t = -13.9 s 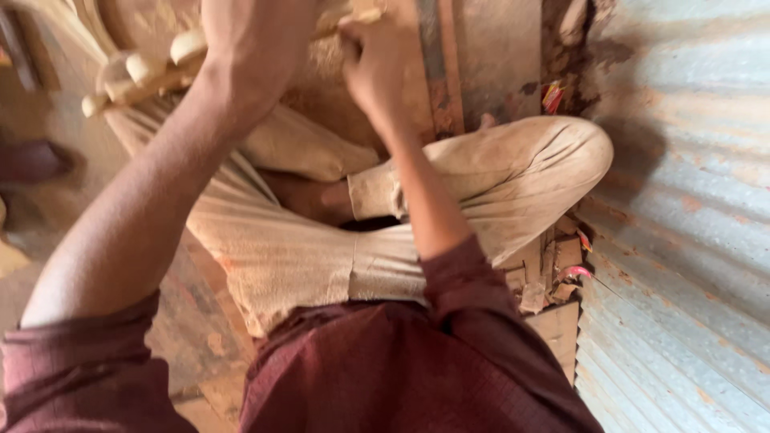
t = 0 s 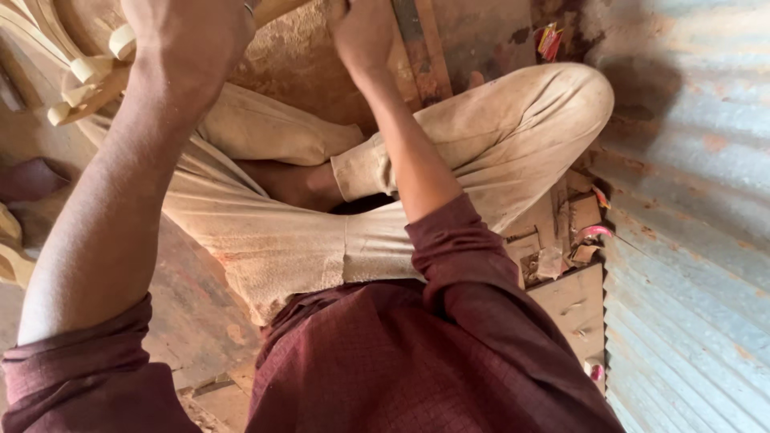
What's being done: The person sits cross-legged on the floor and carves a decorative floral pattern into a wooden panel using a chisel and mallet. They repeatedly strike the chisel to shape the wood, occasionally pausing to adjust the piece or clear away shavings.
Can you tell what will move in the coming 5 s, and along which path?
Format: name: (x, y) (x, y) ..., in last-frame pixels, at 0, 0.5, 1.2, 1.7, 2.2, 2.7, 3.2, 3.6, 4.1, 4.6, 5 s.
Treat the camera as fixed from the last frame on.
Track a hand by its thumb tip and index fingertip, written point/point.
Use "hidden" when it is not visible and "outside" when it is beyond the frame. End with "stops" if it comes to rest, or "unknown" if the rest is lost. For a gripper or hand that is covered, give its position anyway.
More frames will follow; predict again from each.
carved wooden floral piece: hidden hidden (170, 34) (180, 29) (185, 22) (184, 23) (176, 29) (178, 32) (150, 46) (177, 36) (179, 34)
small folded sandpaper: hidden (329, 7) outside outside outside outside outside outside outside outside outside

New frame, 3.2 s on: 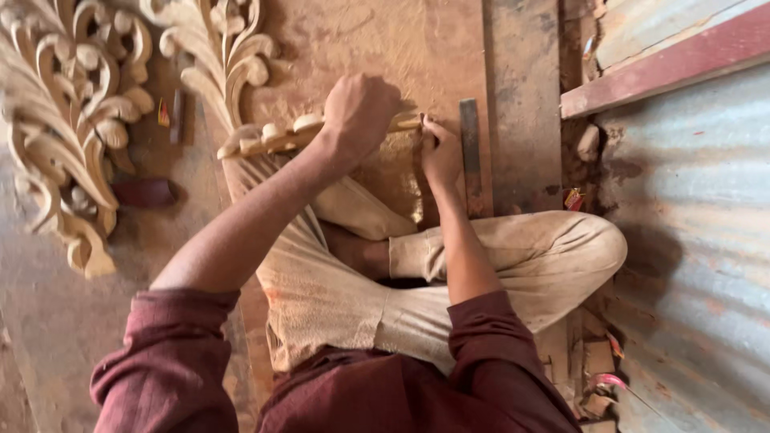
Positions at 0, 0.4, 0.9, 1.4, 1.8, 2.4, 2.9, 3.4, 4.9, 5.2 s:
carved wooden floral piece: (315, 131) (314, 133) (295, 137) (311, 135) (313, 134) (312, 134) (309, 134) (310, 135) (298, 138) (297, 139)
small folded sandpaper: (426, 126) (413, 136) (420, 126) (419, 137) (425, 132) (418, 134) (423, 123) (422, 138) (424, 125) (420, 127)
left hand: (392, 110)/(382, 109) (380, 107)/(372, 109) (372, 108)/(365, 108) (378, 109)/(368, 109) (376, 109)/(369, 109) stops

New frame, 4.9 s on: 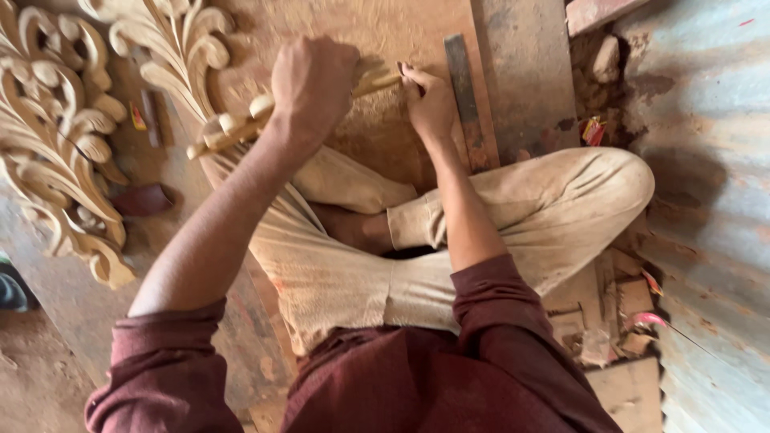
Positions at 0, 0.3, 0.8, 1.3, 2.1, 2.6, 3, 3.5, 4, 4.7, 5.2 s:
small folded sandpaper: (404, 72) (401, 75) (399, 90) (389, 92) (388, 97) (401, 75) (387, 95) (408, 76) (411, 80) (405, 85) (410, 69)
left hand: (352, 71)/(340, 70) (346, 72)/(339, 68) (344, 77)/(337, 70) (345, 73)/(336, 70) (337, 77)/(336, 68) (344, 78)/(336, 72) (345, 78)/(336, 71) (347, 75)/(337, 72) stops
right hand: (394, 76)/(386, 60) (393, 77)/(386, 66) (389, 73)/(383, 60) (382, 75)/(370, 68) (387, 82)/(378, 71) (389, 82)/(381, 72) (387, 80)/(379, 68) (397, 82)/(391, 72) (398, 73)/(396, 63) stops

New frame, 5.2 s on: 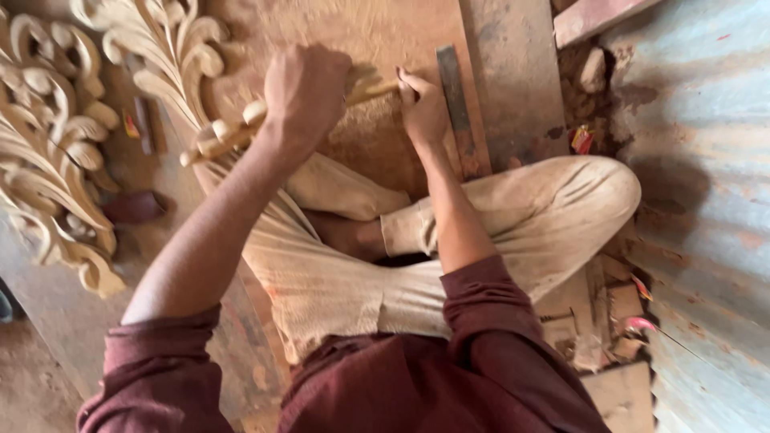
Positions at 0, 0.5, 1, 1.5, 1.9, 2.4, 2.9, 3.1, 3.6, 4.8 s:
carved wooden floral piece: (262, 121) (250, 125) (251, 124) (308, 96) (301, 106) (311, 148) (276, 97) (277, 103) (291, 106) (312, 113)
small folded sandpaper: (402, 79) (383, 109) (403, 99) (424, 90) (438, 96) (424, 102) (434, 83) (438, 80) (412, 90) (414, 84)
left hand: (341, 80)/(335, 77) (339, 80)/(330, 77) (334, 87)/(325, 79) (301, 85)/(283, 65) (271, 88)/(279, 108) (281, 126)/(269, 127) (258, 110)/(226, 58) (260, 120)/(251, 92) (263, 119)/(257, 96) (279, 108)/(280, 84)
right hand: (391, 75)/(387, 68) (386, 87)/(381, 77) (391, 89)/(387, 84) (427, 92)/(425, 82) (439, 99)/(438, 88) (426, 105)/(425, 93) (435, 94)/(439, 74) (435, 94)/(442, 70) (424, 100)/(419, 77) (418, 94)/(419, 73)

